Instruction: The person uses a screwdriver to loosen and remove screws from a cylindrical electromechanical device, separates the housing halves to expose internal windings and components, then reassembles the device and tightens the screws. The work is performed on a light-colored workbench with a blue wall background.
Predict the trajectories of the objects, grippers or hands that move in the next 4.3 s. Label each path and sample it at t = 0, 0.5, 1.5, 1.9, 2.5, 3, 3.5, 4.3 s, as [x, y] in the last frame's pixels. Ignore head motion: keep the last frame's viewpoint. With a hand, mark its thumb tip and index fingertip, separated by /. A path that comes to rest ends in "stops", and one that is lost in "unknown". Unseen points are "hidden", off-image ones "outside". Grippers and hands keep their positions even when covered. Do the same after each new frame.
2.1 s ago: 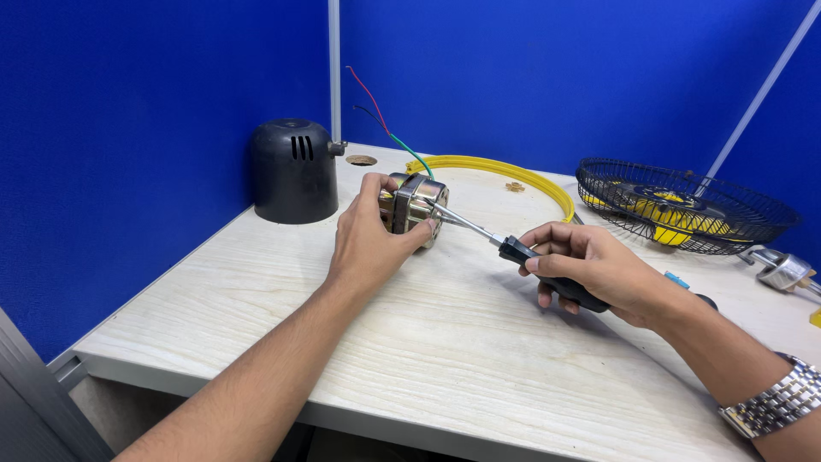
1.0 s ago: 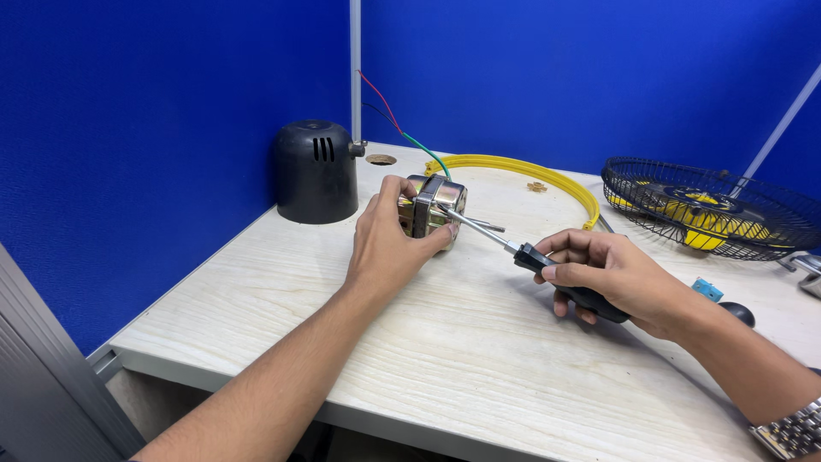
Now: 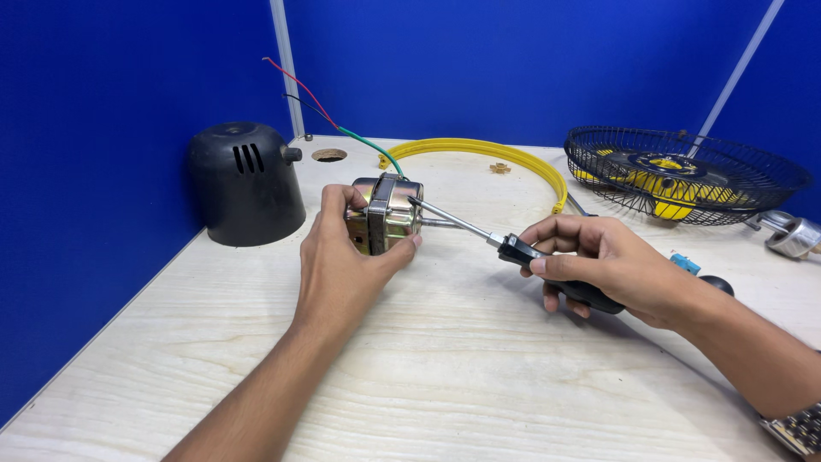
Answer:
metal fan motor with wires: [385, 213] [405, 195] [415, 186] [416, 188] stops
black-handled screwdriver: [525, 254] [536, 238] [533, 232] [532, 231] [523, 229] [521, 231] [524, 230] [527, 202]
left hand: [415, 240]/[368, 210] [430, 222]/[388, 195] [443, 209]/[401, 185] [438, 209]/[399, 179] [433, 211]/[397, 172] [433, 211]/[397, 176] [389, 176]/[398, 173] [387, 179]/[393, 177]
right hand: [535, 261]/[519, 245] [545, 245]/[534, 237] [543, 245]/[532, 233] [542, 240]/[526, 230] [538, 231]/[521, 231] [535, 232]/[516, 233] [539, 225]/[516, 231] [594, 190]/[571, 205]

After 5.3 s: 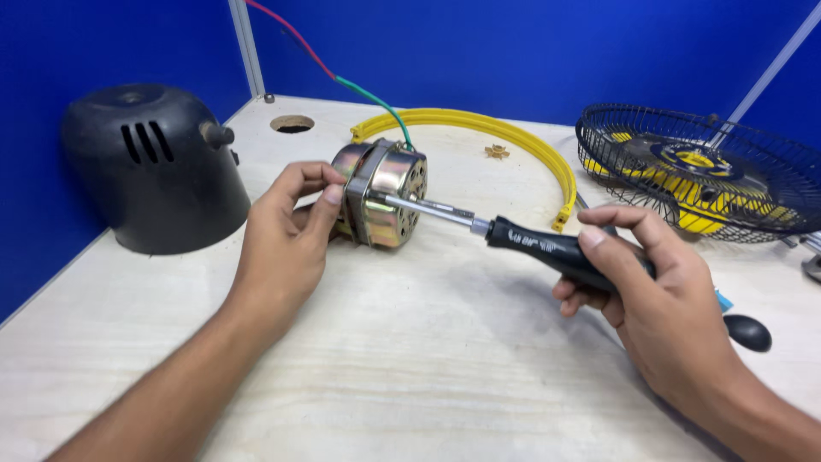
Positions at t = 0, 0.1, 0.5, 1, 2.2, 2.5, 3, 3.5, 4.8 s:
metal fan motor with wires: [380, 194] [380, 200] [380, 203] [373, 203] [415, 171] stops
black-handled screwdriver: [523, 240] [526, 255] [524, 247] [528, 227] [548, 191] [562, 186] [557, 197] [554, 201] [552, 204]
long motor housing bolt: [377, 195] [378, 206] [378, 207] [386, 201] [420, 155] [429, 159] [426, 161] stops
left hand: [339, 190]/[342, 183] [344, 198]/[348, 193] [343, 202]/[349, 197] [347, 195]/[352, 195] [387, 146]/[391, 152] [398, 150]/[402, 154] [395, 153]/[401, 156] stops
right hand: [597, 240]/[583, 226] [601, 258]/[588, 236] [600, 250]/[601, 222] [625, 232]/[606, 223] [611, 194]/[618, 166] [623, 204]/[648, 159] [628, 222]/[643, 183] [630, 228]/[640, 184] [610, 222]/[626, 169]

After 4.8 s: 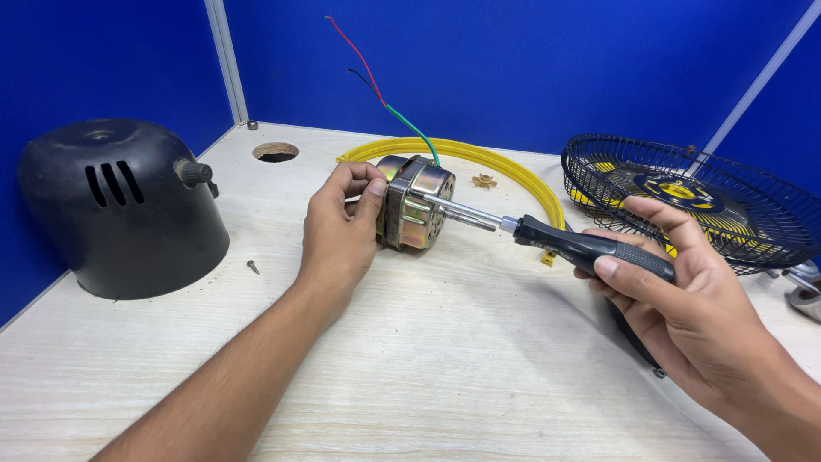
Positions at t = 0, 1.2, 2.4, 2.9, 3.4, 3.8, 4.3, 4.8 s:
right hand: [610, 259]/[623, 202] [622, 258]/[619, 224] [609, 237]/[610, 211] [611, 262]/[605, 229] [602, 274]/[608, 224] [615, 246]/[601, 226] [627, 239]/[593, 239] [627, 228]/[606, 215]

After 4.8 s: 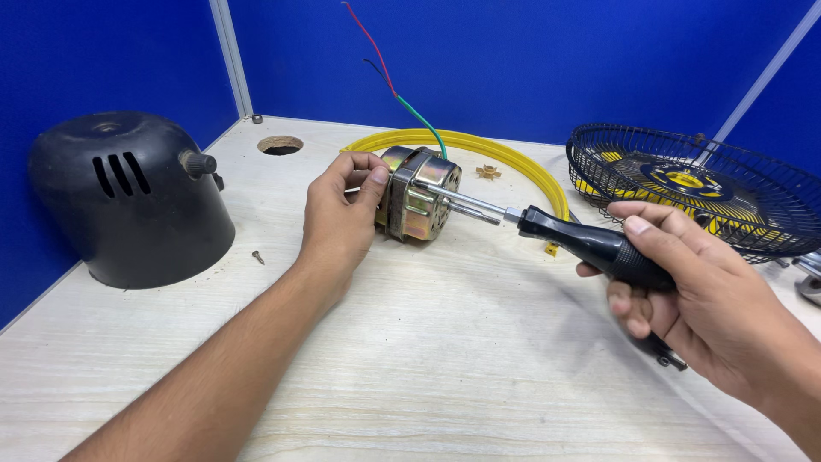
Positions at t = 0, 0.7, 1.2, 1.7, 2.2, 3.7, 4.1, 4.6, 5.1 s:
metal fan motor with wires: [414, 194] [415, 194] [415, 196] [414, 195] [416, 194] [373, 175] stops
black-handled screwdriver: [552, 228] [551, 232] [549, 237] [550, 237] [553, 235] [490, 198] [497, 200] [497, 211] [503, 197]
long motor housing bolt: [419, 184] [421, 185] [420, 186] [421, 187] [423, 185] [371, 159] [375, 164] stops
left hand: [383, 171]/[389, 176] [384, 168]/[388, 173] [382, 173]/[388, 179] [384, 171]/[390, 176] [385, 171]/[391, 177] [331, 148]/[334, 157] [333, 151]/[342, 160] stops
right hand: [630, 217]/[609, 204] [618, 261]/[619, 215] [610, 275]/[611, 235] [609, 269]/[609, 233] [618, 271]/[617, 230] [533, 220]/[526, 208] [543, 229]/[551, 183] [542, 235]/[543, 199] [569, 212]/[561, 203]

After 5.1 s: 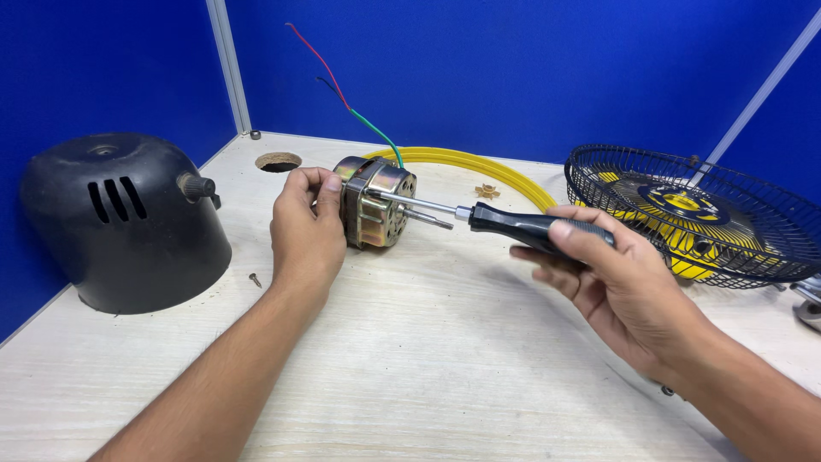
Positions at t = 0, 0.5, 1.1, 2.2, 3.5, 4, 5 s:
black-handled screwdriver: [500, 222] [487, 255] [504, 272] [459, 304] stops
long motor housing bolt: [373, 191] [376, 194] hidden [382, 192] [398, 195] stops
left hand: [332, 181]/[340, 189] [335, 180]/[340, 188] [342, 182]/[345, 188] [353, 182]/[350, 187] [369, 185]/[366, 186] [371, 187]/[366, 190] [361, 194]/[363, 190]
right hand: [567, 240]/[559, 229] [528, 276]/[515, 258] [532, 295]/[523, 274] [388, 195]/[393, 187] [405, 195]/[411, 187] [405, 193]/[409, 188] [404, 195]/[408, 193]

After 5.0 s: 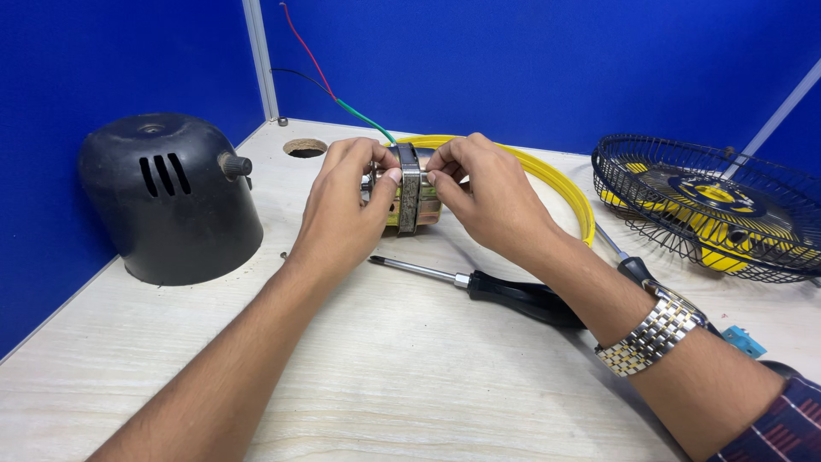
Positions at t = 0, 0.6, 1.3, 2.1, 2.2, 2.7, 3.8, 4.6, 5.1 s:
long motor housing bolt: [427, 177] [428, 179] [427, 183] [430, 185] [428, 186] [427, 189] [447, 206] [522, 259] [473, 284]
left hand: [391, 175]/[392, 171] [394, 189]/[392, 173] [391, 178]/[389, 170] [390, 180]/[390, 175] [388, 176]/[389, 173] [384, 173]/[389, 172] [450, 341]/[447, 285] [410, 327]/[423, 336] [455, 266]/[444, 265]
right hand: [433, 176]/[437, 175] [436, 182]/[439, 176] [433, 180]/[439, 178] [435, 186]/[439, 178] [434, 186]/[439, 177] [434, 190]/[436, 183] [471, 213]/[475, 208] [516, 270]/[533, 273] [477, 285]/[462, 278]

